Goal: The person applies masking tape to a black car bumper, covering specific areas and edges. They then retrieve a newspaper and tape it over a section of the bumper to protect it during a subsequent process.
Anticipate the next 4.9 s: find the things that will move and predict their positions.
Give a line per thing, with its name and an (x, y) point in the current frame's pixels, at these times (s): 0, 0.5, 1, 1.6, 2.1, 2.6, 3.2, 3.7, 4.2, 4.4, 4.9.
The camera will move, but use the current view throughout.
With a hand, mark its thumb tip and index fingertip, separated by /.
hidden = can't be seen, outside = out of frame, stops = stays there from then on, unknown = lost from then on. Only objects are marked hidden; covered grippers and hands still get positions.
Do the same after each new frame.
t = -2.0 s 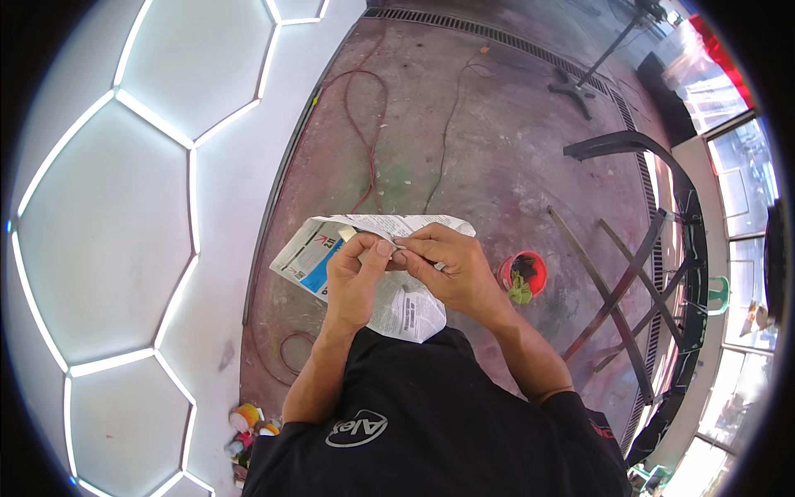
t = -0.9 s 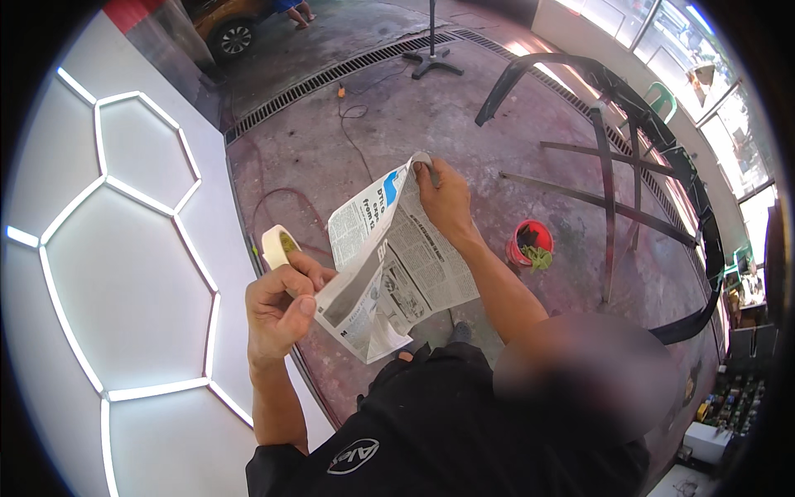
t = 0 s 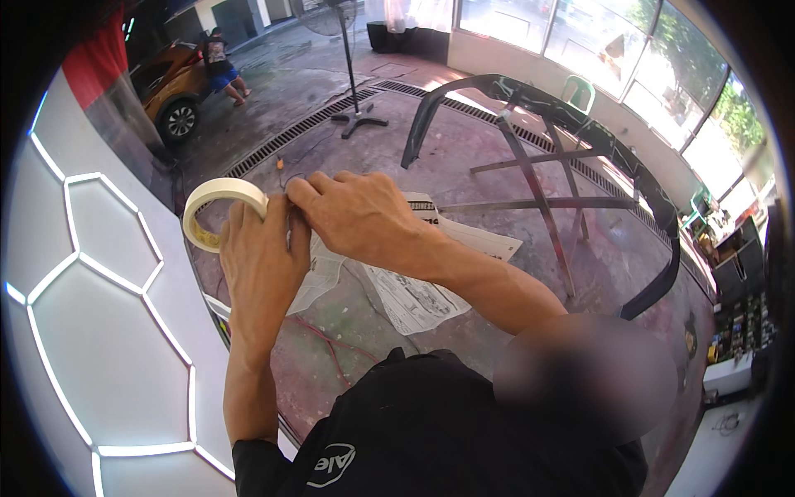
roll of masking tape: (225, 214) (260, 207) (256, 274) (343, 466) outside (313, 455) (403, 319) (494, 226) (492, 199) (524, 190) (568, 221)
newspaper sheet with comics and crossword: (429, 280) (459, 280) (432, 235) (466, 264) (520, 266) (423, 347) (505, 337) (512, 288) (527, 251) (550, 230) (579, 218)
newspaper sheet with blue advert: (317, 273) (343, 280) (347, 318) (353, 422) (355, 451) (288, 440) hidden hidden hidden hidden hidden
left hand: (296, 213)/(285, 208) (321, 214)/(316, 216) (304, 280)/(296, 293) (286, 455)/(296, 466) (354, 492)/(367, 489) (334, 433)/(312, 436) (436, 349)/(429, 351) (506, 238)/(508, 253) (502, 208)/(504, 221) (536, 217)/(530, 220) (569, 250)/(572, 247)
right hand: (310, 211)/(306, 195) (349, 204)/(355, 194) (390, 170)/(408, 164) (500, 195)/(507, 197) (554, 278)/(581, 279) (464, 349)/(487, 344) (531, 269)/(555, 253) (522, 312)/(537, 276) (547, 277)/(549, 266) (564, 256)/(565, 242) (587, 243)/(585, 214)

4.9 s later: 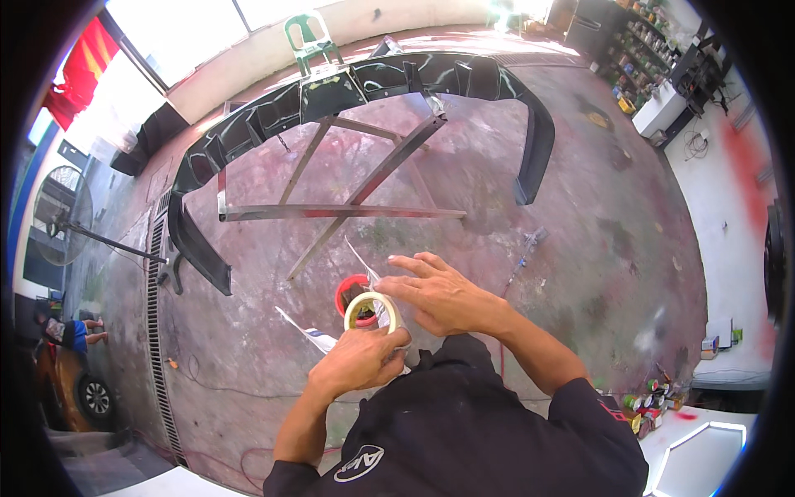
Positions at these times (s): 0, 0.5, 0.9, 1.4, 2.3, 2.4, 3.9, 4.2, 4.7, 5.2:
roll of masking tape: (370, 314) (461, 204) (431, 161) (318, 262) (172, 363) (166, 350) (212, 128) (215, 127) (222, 124) (222, 130)
newspaper sheet with comics and crossword: (379, 296) (498, 202) (497, 174) (421, 193) (221, 292) (216, 279) (217, 167) (217, 162) (217, 163) (231, 168)
left hand: (401, 358)/(402, 344) (478, 246)/(478, 237) (460, 187)/(448, 187) (361, 254)/(359, 258) (179, 338)/(186, 337) (174, 324)/(180, 323) (213, 142)/(217, 112) (216, 140)/(221, 111) (223, 137)/(234, 113) (227, 142)/(242, 124)
right hand: (416, 311)/(380, 289) (518, 222)/(511, 212) (546, 154)/(546, 149) (465, 139)/(464, 136) (240, 196)/(245, 190) (235, 181)/(238, 175) (255, 118)/(266, 95) (230, 130)/(239, 120) (239, 120)/(244, 120) (283, 103)/(287, 105)

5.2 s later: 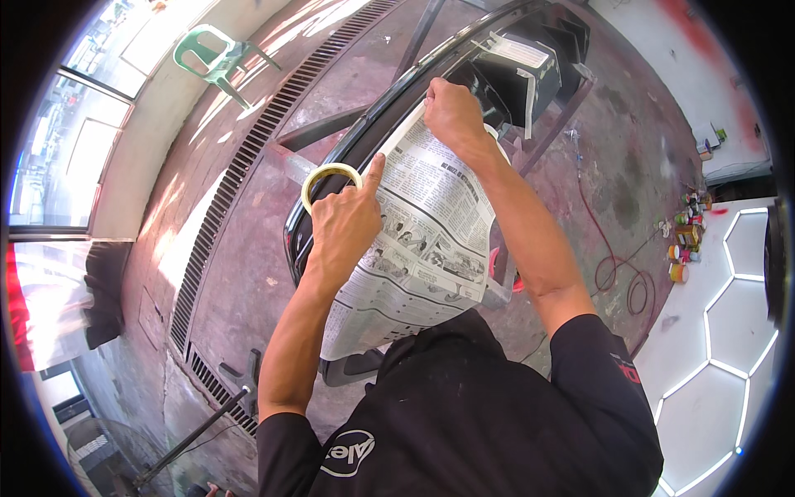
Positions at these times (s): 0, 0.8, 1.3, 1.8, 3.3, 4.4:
roll of masking tape: (332, 189) (312, 216) hidden hidden (221, 372) hidden
newspaper sheet with comics and crossword: (410, 236) (403, 246) (374, 266) (389, 251) (390, 255) (424, 215)
left hand: (367, 202)/(375, 158) (339, 227)/(337, 196) (261, 337)/(268, 329) (276, 332)/(282, 339) (255, 370)/(251, 366) (322, 12)/outside
right hand: (426, 98)/(432, 100) (387, 147)/(408, 120) (358, 205)/(376, 179) (332, 358)/(321, 312) (249, 342)/(253, 327) (467, 160)/(465, 166)

